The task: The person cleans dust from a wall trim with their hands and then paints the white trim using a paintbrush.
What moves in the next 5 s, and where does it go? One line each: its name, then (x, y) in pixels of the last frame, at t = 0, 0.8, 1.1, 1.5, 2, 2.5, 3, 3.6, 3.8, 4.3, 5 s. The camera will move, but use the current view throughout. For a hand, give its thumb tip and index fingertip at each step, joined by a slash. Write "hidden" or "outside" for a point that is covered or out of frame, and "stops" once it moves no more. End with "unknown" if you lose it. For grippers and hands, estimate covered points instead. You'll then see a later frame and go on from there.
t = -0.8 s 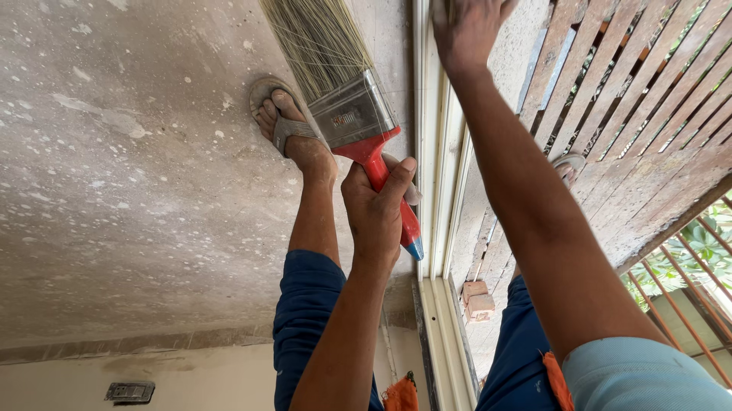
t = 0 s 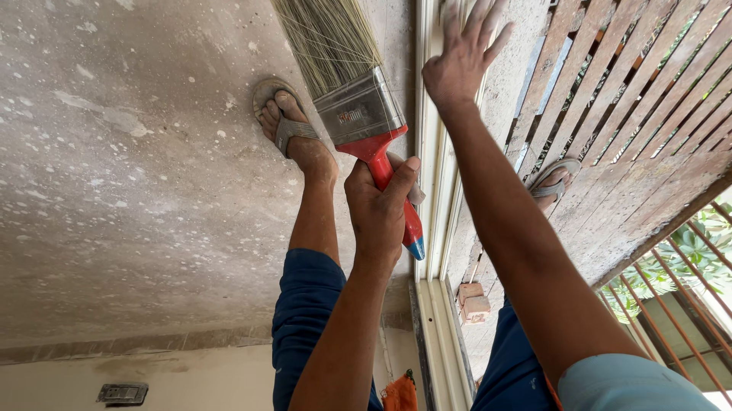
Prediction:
left hand: (414, 160)/(404, 172) (412, 152)/(403, 161) (410, 154)/(400, 160) (413, 154)/(403, 162) (413, 156)/(403, 165) (414, 158)/(404, 168) (417, 161)/(406, 170) (414, 158)/(402, 168) (412, 160)/(402, 171) (405, 163)/(394, 174) (407, 161)/(394, 157)
right hand: (451, 63)/outside (440, 57)/outside (450, 62)/outside (454, 56)/outside (446, 49)/outside (452, 83)/(452, 18) (457, 76)/(453, 10) (447, 61)/outside (453, 60)/outside (455, 61)/(435, 14) (404, 69)/(402, 10)

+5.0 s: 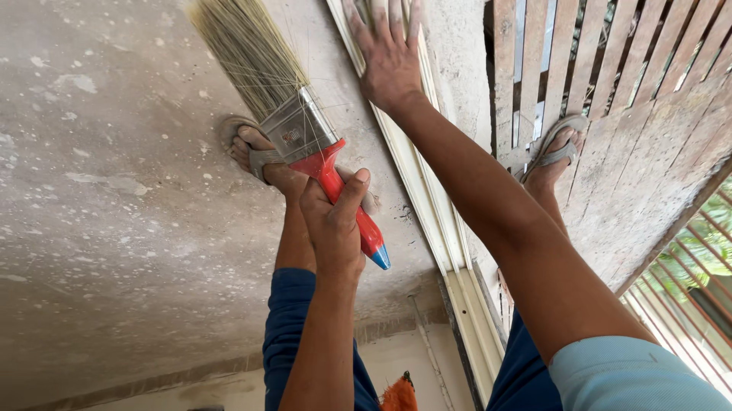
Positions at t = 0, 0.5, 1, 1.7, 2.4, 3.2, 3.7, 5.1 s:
red-handled paintbrush: (297, 128) (291, 123) (288, 118) (284, 113) (287, 110) (287, 106) (285, 102) hidden
left hand: (364, 171)/(354, 169) (358, 166)/(345, 155) (356, 160)/(345, 152) (353, 155)/(344, 153) (357, 153)/(349, 165) (358, 153)/(348, 162) (355, 148)/(346, 159) (392, 128)/(402, 109)

